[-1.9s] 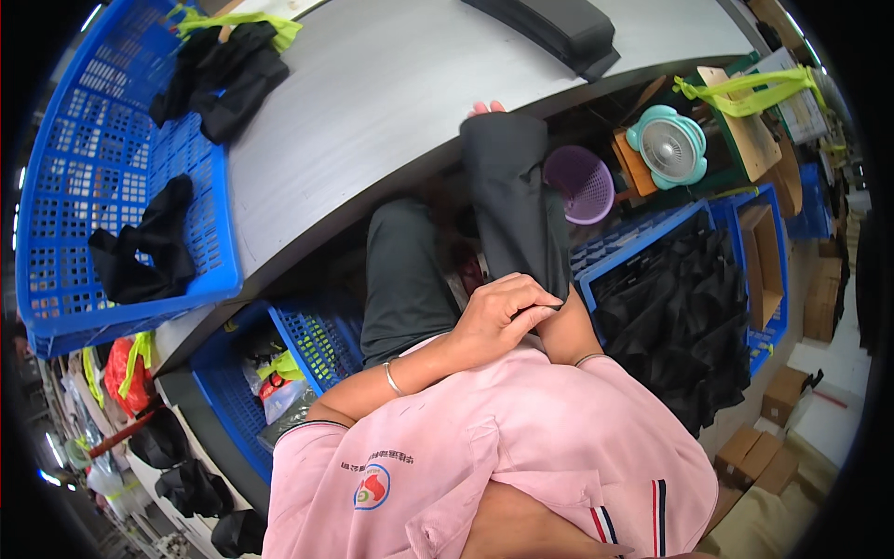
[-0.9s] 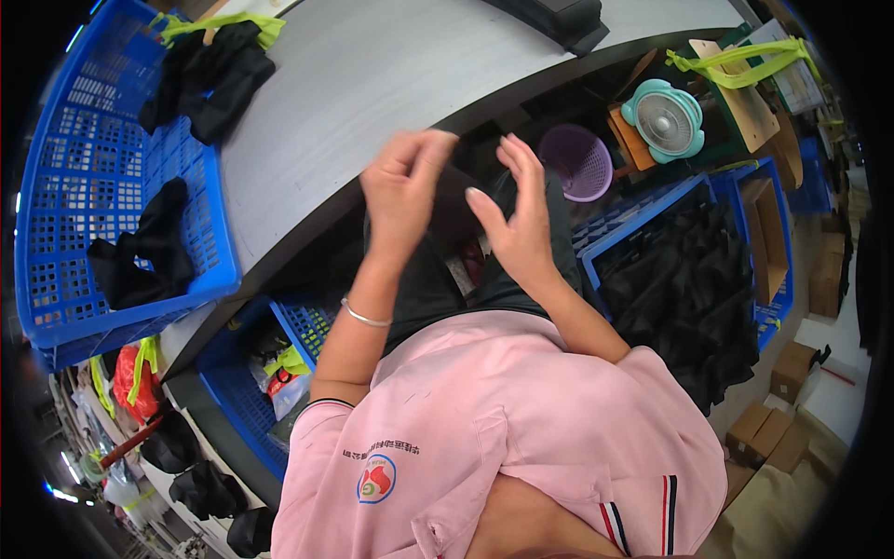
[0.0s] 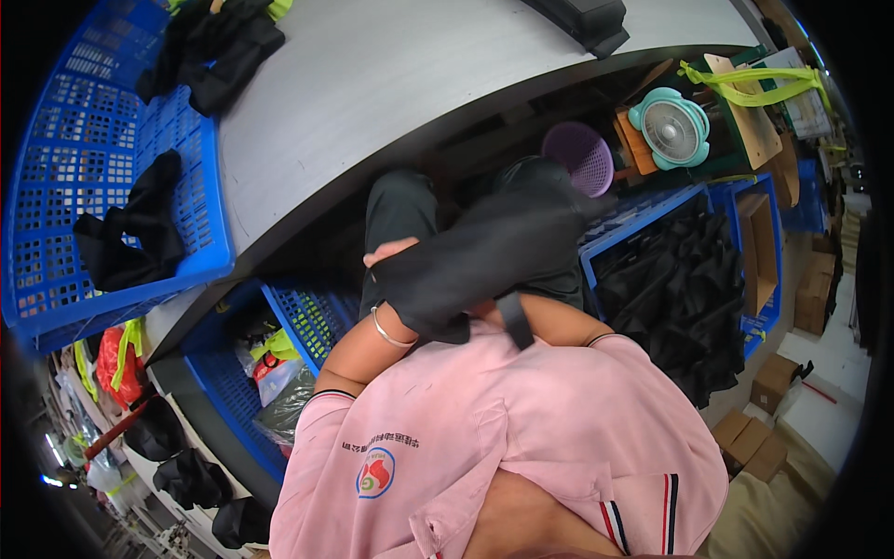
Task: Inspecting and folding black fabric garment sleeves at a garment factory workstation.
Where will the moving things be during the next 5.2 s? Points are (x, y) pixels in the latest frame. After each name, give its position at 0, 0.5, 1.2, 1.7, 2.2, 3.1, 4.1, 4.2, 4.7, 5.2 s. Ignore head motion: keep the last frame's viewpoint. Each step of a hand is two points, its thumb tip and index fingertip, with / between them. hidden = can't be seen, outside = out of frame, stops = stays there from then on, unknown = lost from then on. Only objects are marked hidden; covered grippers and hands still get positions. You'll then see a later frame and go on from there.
black fabric sleeve with strap loop: (482, 254) (406, 238) (404, 206) (413, 221) (389, 105) (408, 53) (411, 46) (413, 31) (408, 37) (408, 37)
flat black rectangular insert panel: (587, 8) (587, 8) (587, 8) (587, 8) (587, 8) (587, 8) (587, 8) (587, 8) outside (521, 48)
left hand: (475, 215)/(491, 211) (428, 228)/(428, 189) (456, 201)/(459, 152) (442, 234)/(444, 207) (353, 152)/(373, 136) (398, 97)/(406, 87) (378, 106)/(351, 78) (367, 97)/(347, 67) (383, 119)/(354, 97) (474, 158)/(484, 139)
right hand: (406, 238)/(406, 244) (501, 161)/(497, 162) (482, 92)/(458, 86) (472, 162)/(452, 129) (493, 62)/(496, 66) (433, 106)/(443, 96) (485, 78)/(481, 64) (495, 60)/(491, 44) (567, 1)/outside (536, 115)/(544, 109)

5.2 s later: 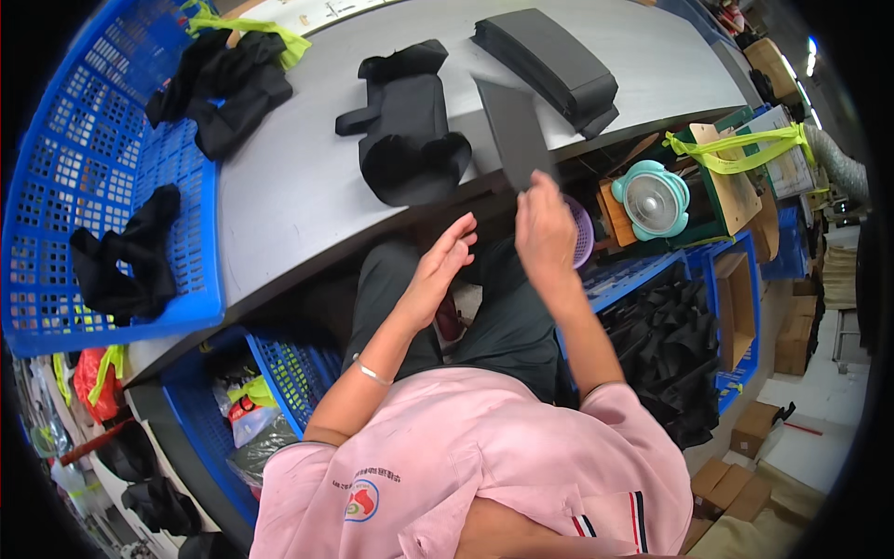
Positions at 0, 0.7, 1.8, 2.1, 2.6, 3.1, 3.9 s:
black fabric sleeve with strap loop: (411, 123) (411, 123) (446, 136) (473, 178) (485, 201) (476, 201) (439, 164)
flat black rectangular insert panel: (514, 133) (464, 270) hidden hidden hidden hidden hidden
left hand: (460, 242)/(471, 220) (479, 270)/(492, 255) (447, 241)/(489, 205) (440, 292)/(426, 231) (450, 280)/(461, 234) (456, 285)/(465, 246) (382, 253)/(387, 226)
right hand: (522, 199)/(530, 194) (512, 323)/(509, 329) (457, 217)/(464, 212) (490, 195)/(477, 182) (516, 226)/(491, 200) (505, 219)/(483, 201) (447, 236)/(438, 223)

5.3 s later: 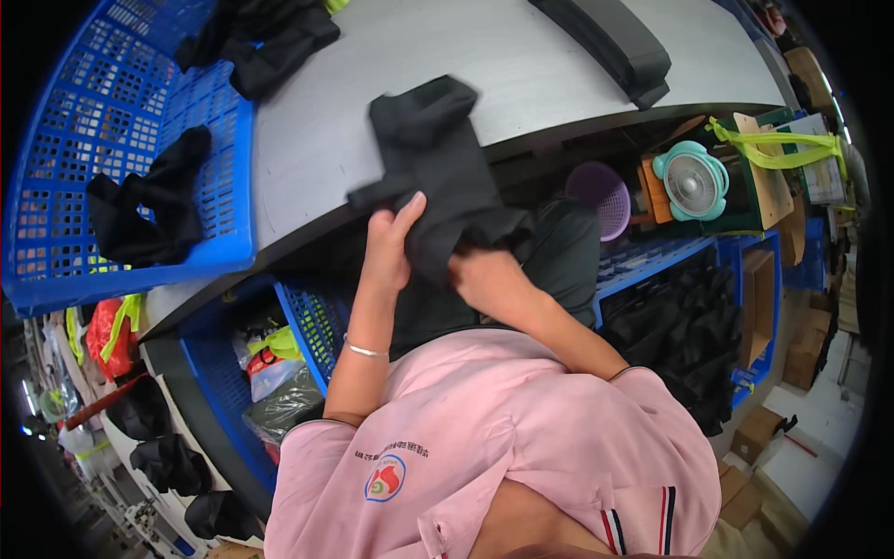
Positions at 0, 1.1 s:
black fabric sleeve with strap loop: (440, 175) (488, 243)
left hand: (424, 201)/(426, 186) (445, 220)/(455, 207)
right hand: (449, 273)/(448, 265) (530, 224)/(520, 228)

